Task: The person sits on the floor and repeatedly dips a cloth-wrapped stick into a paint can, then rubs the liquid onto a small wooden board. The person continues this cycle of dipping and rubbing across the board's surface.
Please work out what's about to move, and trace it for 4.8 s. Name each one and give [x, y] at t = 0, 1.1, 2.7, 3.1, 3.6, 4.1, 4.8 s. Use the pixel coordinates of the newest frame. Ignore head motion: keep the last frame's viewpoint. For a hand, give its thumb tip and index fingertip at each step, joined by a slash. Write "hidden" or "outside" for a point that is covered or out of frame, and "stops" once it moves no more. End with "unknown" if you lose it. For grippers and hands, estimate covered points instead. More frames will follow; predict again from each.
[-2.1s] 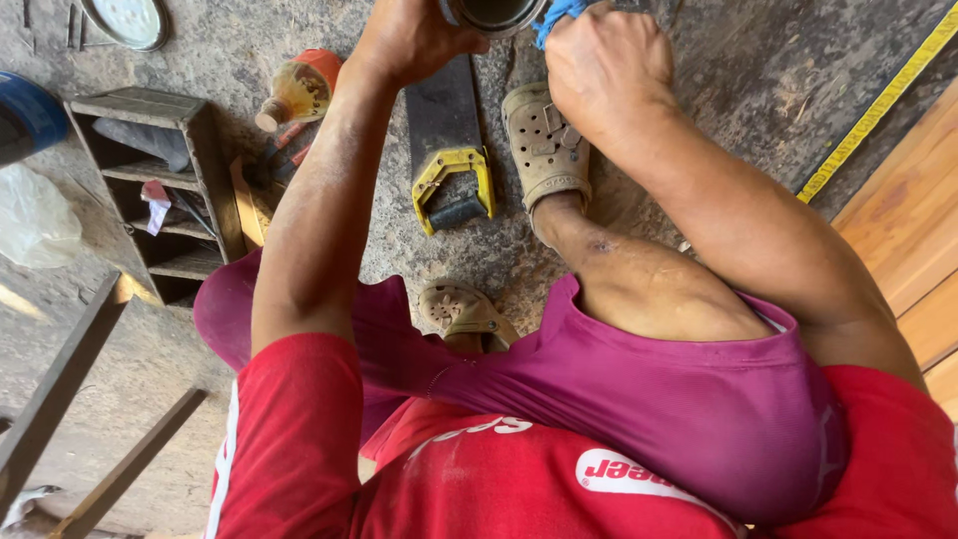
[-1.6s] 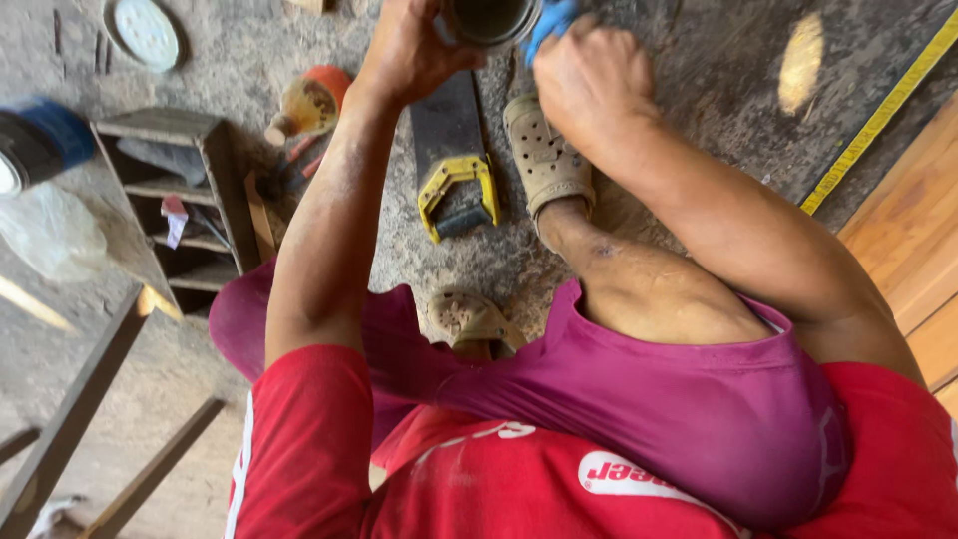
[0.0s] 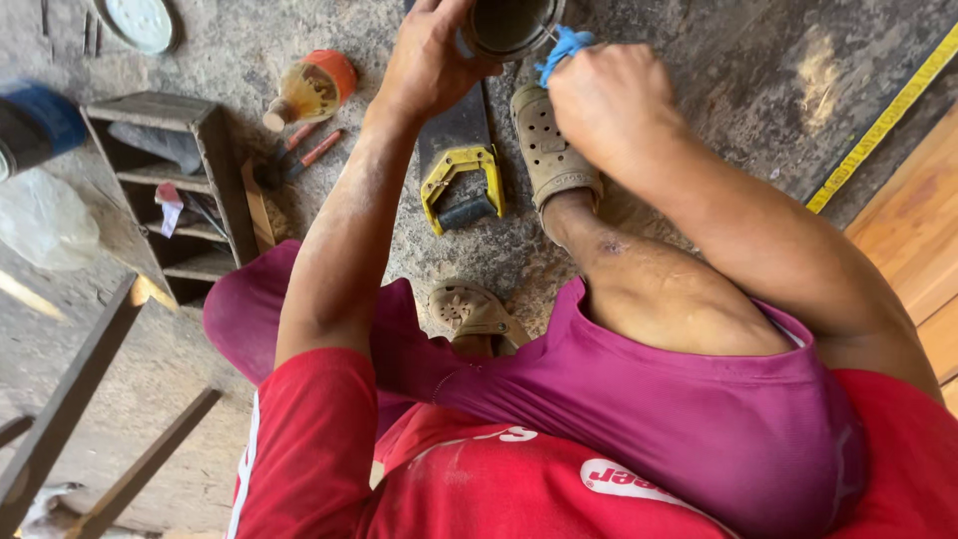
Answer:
open paint can with yellow band: hidden [500, 33] [382, 49] stops
metal stick wrapped in blue cloth: [563, 46] [562, 43] [582, 54] [586, 52] [581, 61] [564, 72] outside
right hand: [588, 80]/[595, 86] [589, 71]/[607, 75] [578, 87]/[595, 91] [577, 92]/[588, 90] [566, 94]/[572, 86] [565, 96]/[546, 79] [356, 5]/[400, 7]

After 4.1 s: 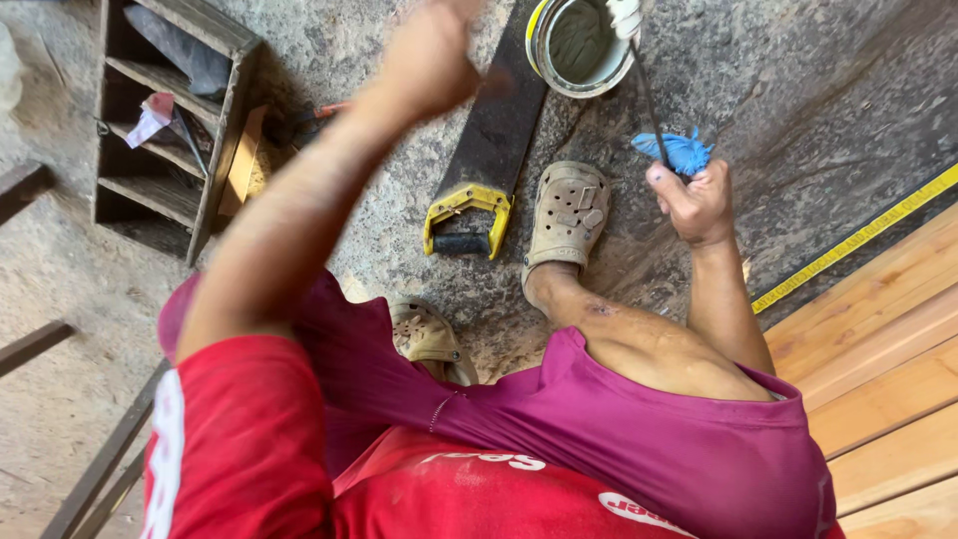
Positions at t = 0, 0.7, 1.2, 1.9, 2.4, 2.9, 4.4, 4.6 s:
metal stick wrapped in blue cloth: [665, 148] [593, 18] outside outside outside outside hidden outside
thin flat metal blade: hidden [482, 62] [422, 66] [429, 24] [428, 11] outside outside outside
right hand: [659, 166]/[646, 147] [571, 25]/[597, 43] unknown

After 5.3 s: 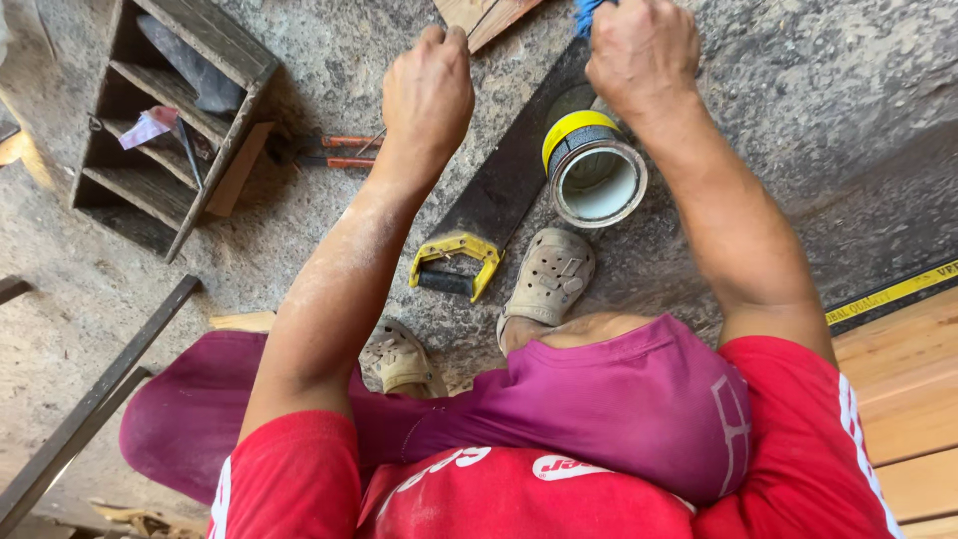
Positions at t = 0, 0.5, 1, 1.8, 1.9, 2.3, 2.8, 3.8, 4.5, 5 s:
metal stick wrapped in blue cloth: [590, 12] outside outside [653, 14] [607, 20] [657, 8] [592, 12] [588, 14] [577, 20] [565, 23]
thin flat metal blade: [461, 40] [480, 54] [483, 45] [477, 46] [481, 55] [466, 59] [462, 50] [456, 42] [462, 49] [465, 61]
left hand: [452, 57]/[451, 59] [483, 48]/[492, 62] [492, 55]/[487, 72] [477, 76]/[475, 59] [478, 66]/[475, 36] [472, 70]/[468, 60] [451, 61]/[457, 58] [443, 64]/[450, 65] [450, 73]/[449, 61] [457, 73]/[451, 59]
right hand: [625, 34]/[622, 34] [630, 22]/[640, 21] [631, 36]/[634, 31] [622, 42]/[633, 43] [637, 36]/[638, 42] [638, 24]/[646, 33] [591, 17]/[603, 14] [599, 28]/[600, 20] [625, 32]/[619, 47] [607, 37]/[610, 42]

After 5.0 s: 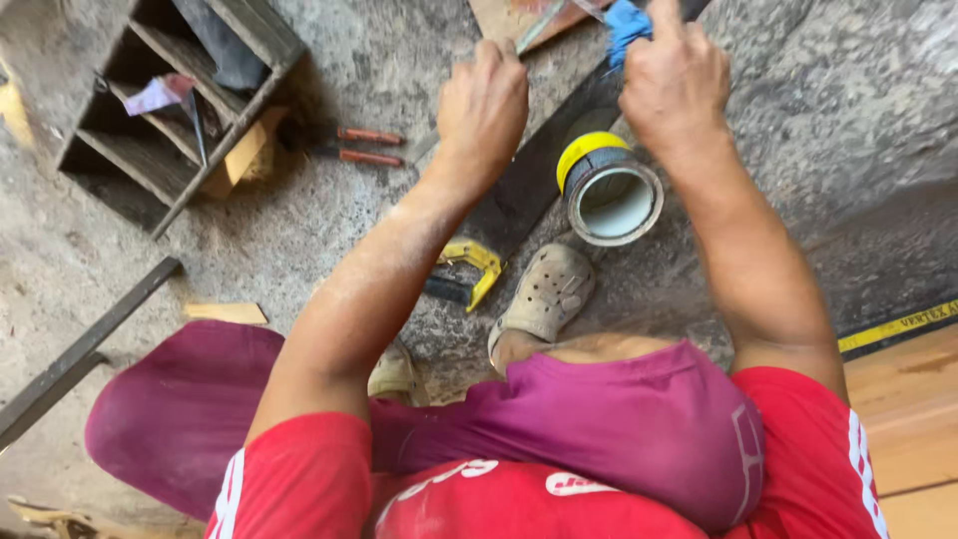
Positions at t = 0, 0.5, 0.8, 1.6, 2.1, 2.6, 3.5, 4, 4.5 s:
open paint can with yellow band: [609, 189] [609, 189] [609, 189] [609, 189] [609, 189] [609, 189] [609, 189] [688, 179] [609, 142]
metal stick wrapped in blue cloth: [623, 25] [632, 10] [638, 28] [649, 5] [653, 14] [666, 9] [775, 157] [832, 236] [838, 307]
thin flat metal blade: [518, 49] [518, 46] [511, 80] [515, 66] [511, 62] [502, 43] [508, 119] hidden hidden
left hand: [507, 60]/[503, 45] [502, 72]/[498, 52] [519, 62]/[515, 67] [504, 62]/[508, 52] [498, 67]/[504, 56] [482, 72]/[498, 34] [529, 80]/[525, 65] [675, 217]/[692, 136] [598, 191]/[605, 116]
right hand: [661, 47]/[664, 52] [670, 30]/[668, 31] [660, 39]/[668, 46] [659, 20]/[666, 31] [669, 34]/[669, 40] [664, 29]/[673, 29] unknown

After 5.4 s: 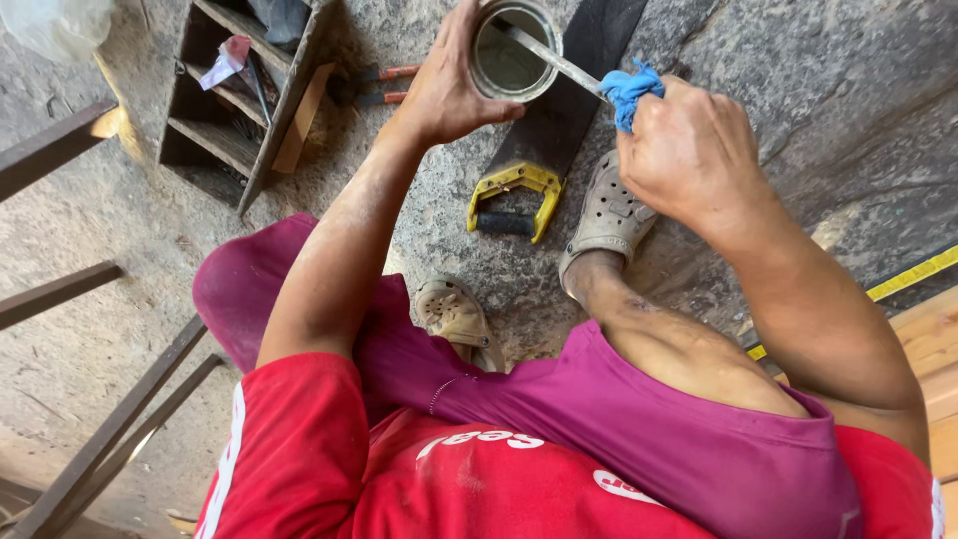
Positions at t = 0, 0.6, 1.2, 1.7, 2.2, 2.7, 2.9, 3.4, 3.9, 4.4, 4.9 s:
open paint can with yellow band: [515, 51] [507, 35] [507, 32] [505, 33] [511, 31] [503, 24] [509, 21] [506, 48] [507, 39] [505, 36] [506, 46]
metal stick wrapped in blue cloth: [623, 93] [581, 57] [587, 82] [593, 64] [586, 51] [558, 52] [587, 59] [571, 63] [582, 81] [605, 87] [598, 67]
left hand: [513, 107]/outside [515, 87]/outside [524, 82]/outside [528, 80]/outside [529, 84]/outside [529, 73]/outside [524, 80]/outside [524, 90]/outside [518, 90]/outside [506, 97]/outside [499, 115]/[475, 25]
right hand: [627, 125]/[648, 125] [610, 88]/[619, 97] [595, 93]/[607, 115] [608, 106]/[610, 114] [601, 83]/[605, 91] [584, 89]/[590, 98] [595, 93]/[598, 97] [593, 79]/[594, 80] [608, 98]/[612, 110] [631, 116]/[636, 127] [619, 119]/[626, 118]

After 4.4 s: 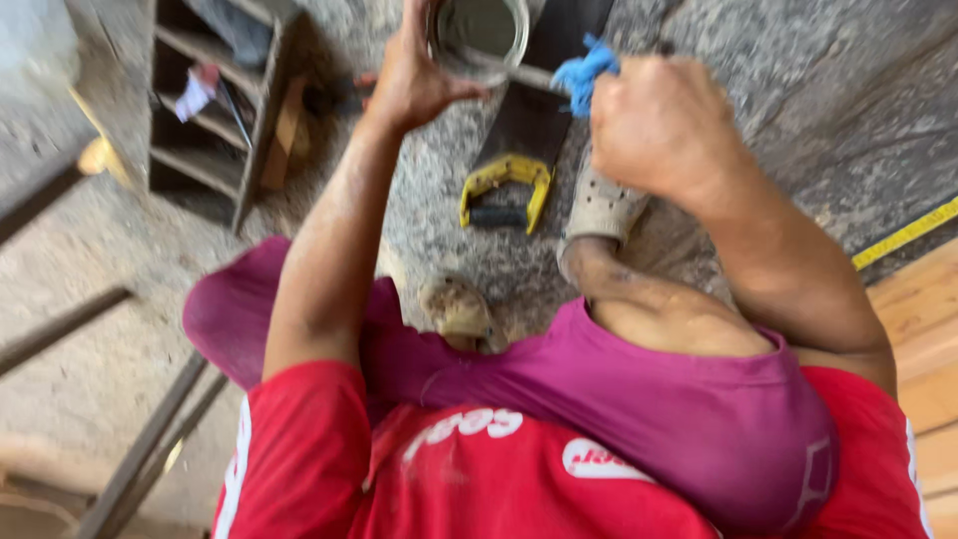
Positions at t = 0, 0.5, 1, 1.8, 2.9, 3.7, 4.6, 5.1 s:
open paint can with yellow band: [477, 33] [480, 43] [475, 49] [495, 44] [495, 51] [502, 59] [501, 68] [517, 62]
metal stick wrapped in blue cloth: [579, 78] [570, 59] [540, 62] [576, 107] [531, 106] [605, 88] [550, 108] [551, 86]
left hand: [485, 95]/outside [480, 113]/[446, 25] [486, 102]/outside [484, 115]/[467, 10] [487, 114]/[483, 2] [489, 116]/[486, 16] [493, 115]/[496, 21] [499, 112]/[504, 17]
right hand: [608, 105]/[615, 115] [596, 109]/[604, 107] [595, 88]/[599, 94] [620, 142]/[631, 158] [562, 125]/[577, 132] [621, 126]/[628, 126] [584, 144]/[591, 150] [585, 118]/[592, 121]

